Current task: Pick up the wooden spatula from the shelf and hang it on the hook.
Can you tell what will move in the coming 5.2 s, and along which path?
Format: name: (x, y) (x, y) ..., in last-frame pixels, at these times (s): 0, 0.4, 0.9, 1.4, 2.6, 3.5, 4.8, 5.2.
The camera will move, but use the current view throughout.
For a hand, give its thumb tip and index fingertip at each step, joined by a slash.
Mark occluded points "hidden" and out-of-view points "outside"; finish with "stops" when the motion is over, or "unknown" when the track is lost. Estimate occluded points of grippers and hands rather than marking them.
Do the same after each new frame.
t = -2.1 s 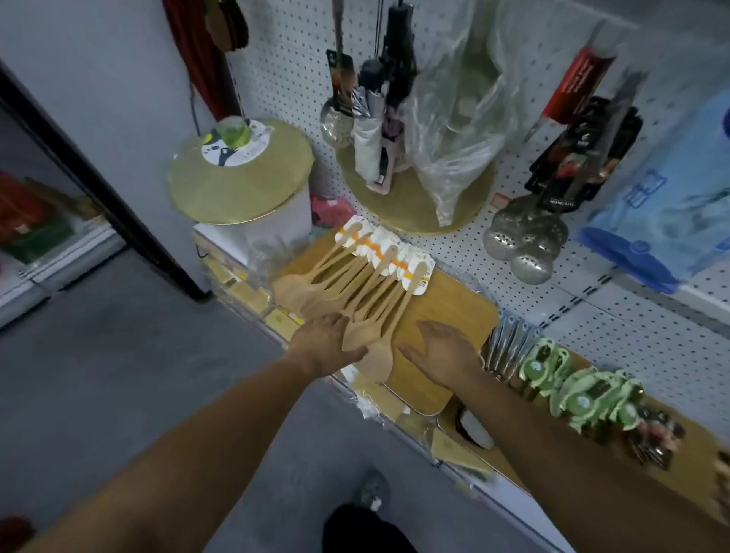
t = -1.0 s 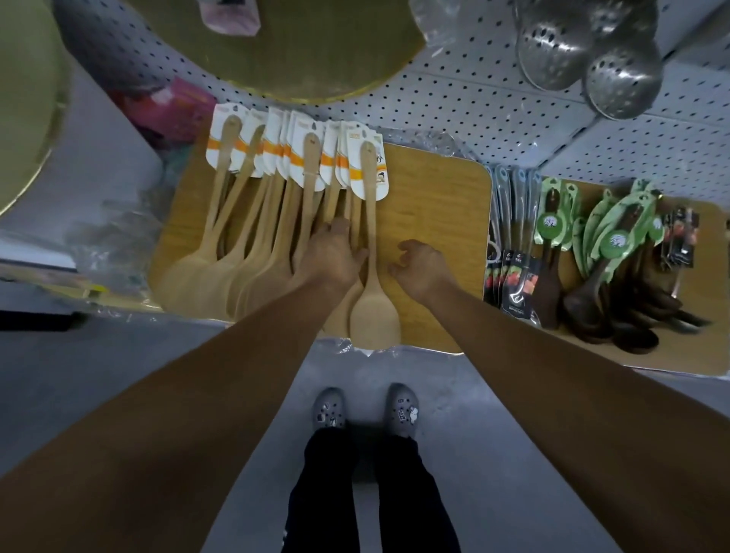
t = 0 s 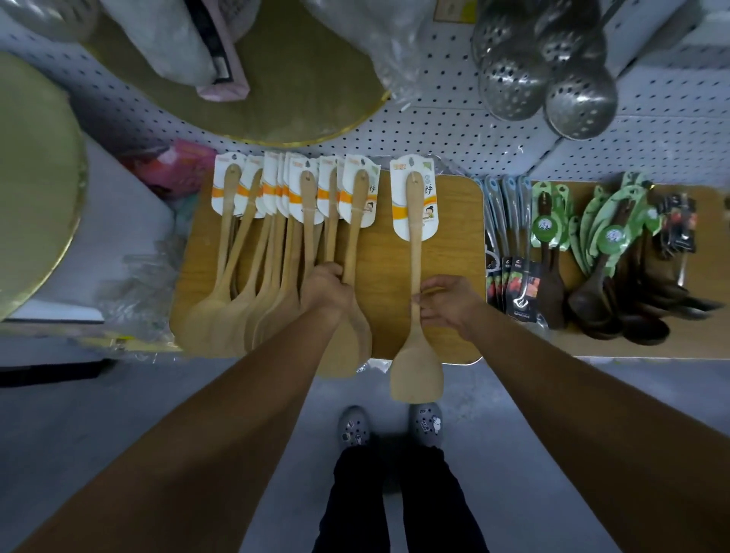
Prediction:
wooden spatula with white label: (415, 279) (476, 342) outside outside outside outside outside outside
wooden spatula with white label: (350, 265) (392, 314) (708, 412) outside outside outside outside outside
left hand: (347, 283)/(347, 274) (385, 354)/(383, 334) (692, 474)/(691, 436) outside outside outside outside outside
right hand: (412, 301)/(416, 293) (473, 374)/(479, 361) outside outside outside outside outside outside

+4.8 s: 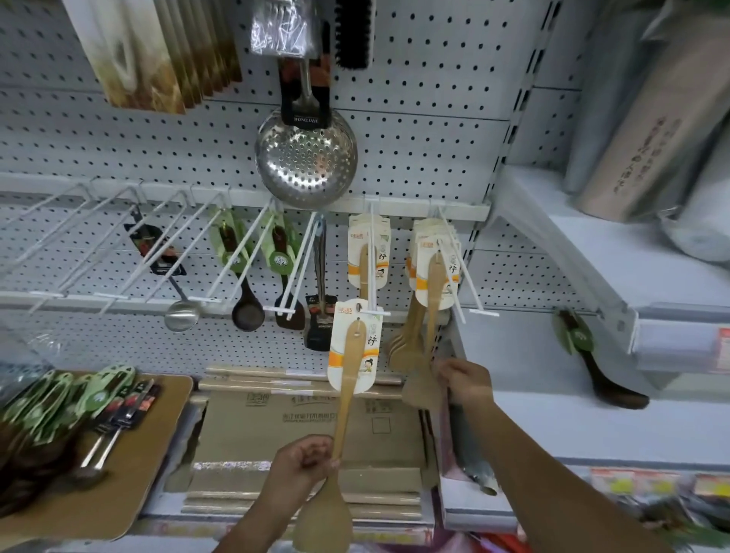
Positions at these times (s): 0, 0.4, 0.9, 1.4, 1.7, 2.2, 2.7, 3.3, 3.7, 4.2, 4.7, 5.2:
wooden spatula with white label: (430, 325) (425, 299) stops
wooden spatula with white label: (341, 428) (363, 434) (367, 445) (367, 449) (365, 439) (363, 396) (365, 332) (360, 305) (360, 305) hidden hidden hidden
left hand: (337, 469)/(334, 454) (356, 476)/(353, 464) (364, 494)/(354, 478) (368, 500)/(358, 483) (366, 489)/(357, 473) (358, 437)/(356, 430) (360, 369)/(360, 363) (331, 360)/(329, 361) (201, 411)/(175, 393) outside outside outside
right hand: (439, 366)/(435, 366) (402, 345)/(402, 336) (385, 358)/(383, 339) (383, 364)/(379, 342) (380, 352)/(377, 333) (376, 318)/(379, 309) (374, 262)/(377, 262) (386, 288)/(392, 290) (295, 379)/(317, 348) outside/(22, 477) outside outside

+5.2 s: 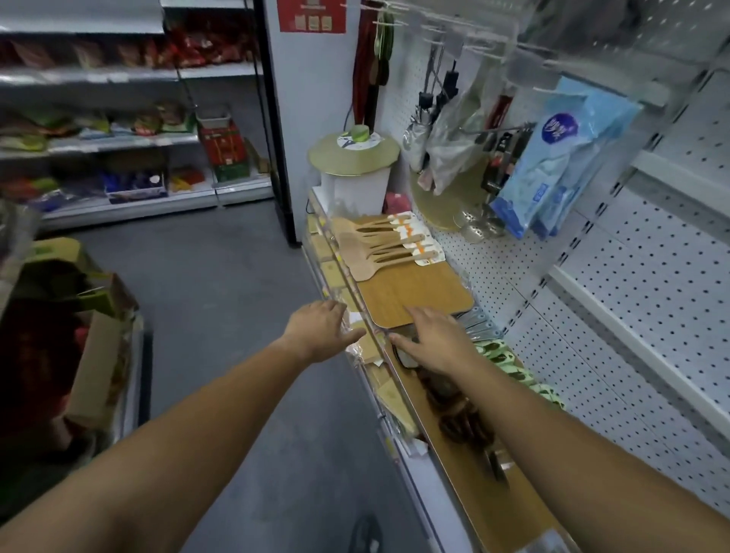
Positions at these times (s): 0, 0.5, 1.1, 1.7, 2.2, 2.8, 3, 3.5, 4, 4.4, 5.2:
wooden spatula with white label: (394, 263) (394, 263) (394, 263) (394, 263) (396, 260) (388, 263) (377, 270) (380, 284) (331, 398) (326, 533) outside
wooden spatula with white label: (387, 255) (387, 255) (387, 255) (387, 255) (388, 256) (370, 259) (369, 260) (386, 273) (379, 351) (410, 445) outside
left hand: (365, 329)/(342, 305) (345, 243)/(329, 233) (337, 238)/(341, 232) (373, 240)/(370, 241) (383, 248)/(386, 245) (369, 247)/(372, 246) (364, 247)/(368, 247) (370, 257)/(380, 253) (350, 329)/(366, 334) (364, 415)/(384, 420) outside
right hand: (388, 333)/(407, 304) (364, 245)/(382, 232) (353, 250)/(376, 253) (383, 258)/(393, 266) (392, 259)/(394, 265) (381, 263)/(387, 267) (369, 268)/(374, 277) (366, 288)/(371, 288) (315, 396)/(322, 399) (307, 520)/(314, 524) outside

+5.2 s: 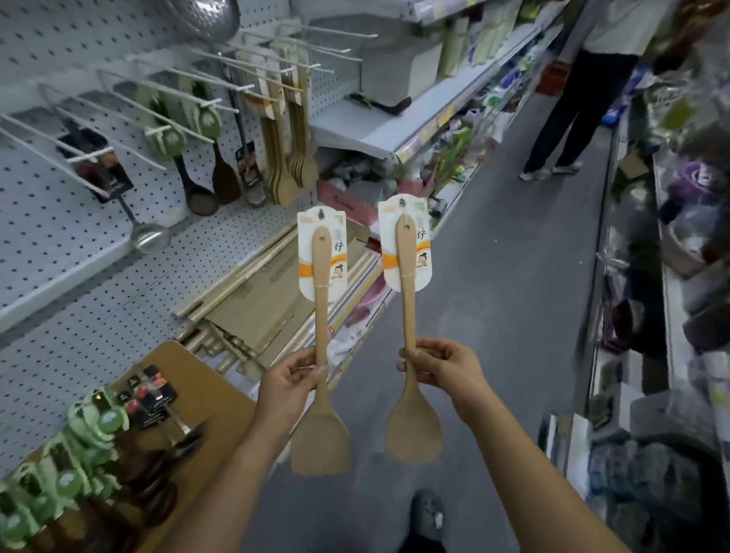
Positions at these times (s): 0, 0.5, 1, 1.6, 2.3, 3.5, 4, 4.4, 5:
wooden spatula with white label: (409, 327) (407, 249) (394, 173) (390, 148) (357, 129) (307, 106) stops
wooden spatula with white label: (322, 340) (335, 278) (336, 220) (350, 198) (338, 195) (354, 179) (362, 171) (361, 173) (348, 173)
left hand: (323, 369)/(323, 347) (349, 296)/(344, 281) (348, 236)/(345, 223) (370, 206)/(360, 198) (358, 200)/(350, 190) (370, 187)/(366, 178) (378, 184)/(373, 179) (378, 184)/(372, 180) (362, 180)/(358, 177)
right hand: (411, 353)/(409, 347) (415, 261)/(409, 262) (401, 185)/(396, 188) (399, 154)/(395, 157) (365, 131)/(362, 135) (341, 115)/(333, 113) (352, 104)/(346, 103) (353, 104)/(347, 104) (337, 100)/(331, 99)

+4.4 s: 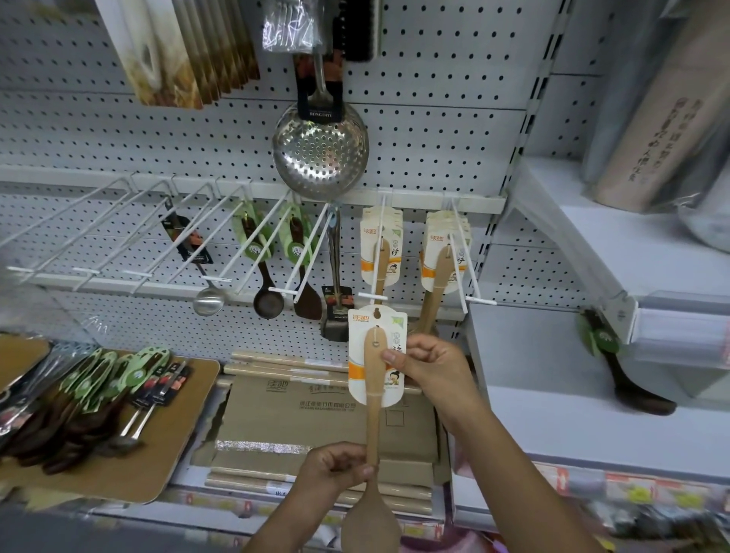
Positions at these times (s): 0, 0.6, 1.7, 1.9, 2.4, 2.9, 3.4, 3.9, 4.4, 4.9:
wooden spatula with white label: (373, 433) (368, 411) (384, 298) (378, 298) stops
left hand: (370, 474)/(372, 460) (360, 443)/(365, 434) (362, 354)/(368, 339) (342, 351)/(340, 343) (173, 426)/(145, 412) outside outside outside outside outside
right hand: (387, 356)/(386, 347) (382, 331)/(381, 323) (387, 266)/(395, 269) (398, 295)/(406, 299) (217, 409)/(228, 372) outside outside outside outside outside

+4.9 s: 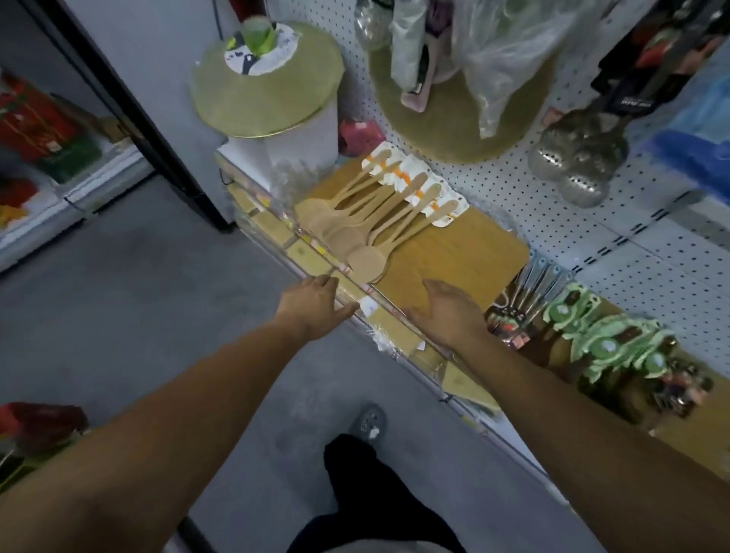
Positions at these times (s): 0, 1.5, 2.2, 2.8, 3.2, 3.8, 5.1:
wooden spatula with white label: (403, 237) (412, 237) (432, 321) outside outside hidden hidden
wooden spatula with white label: (398, 230) (402, 227) (415, 277) (570, 460) outside outside outside
left hand: (358, 301)/(333, 277) (400, 233)/(400, 231) (399, 289)/(405, 282) (527, 468)/(548, 450) outside outside outside
right hand: (404, 303)/(428, 278) (411, 236)/(413, 240) (424, 327)/(428, 327) outside outside unknown

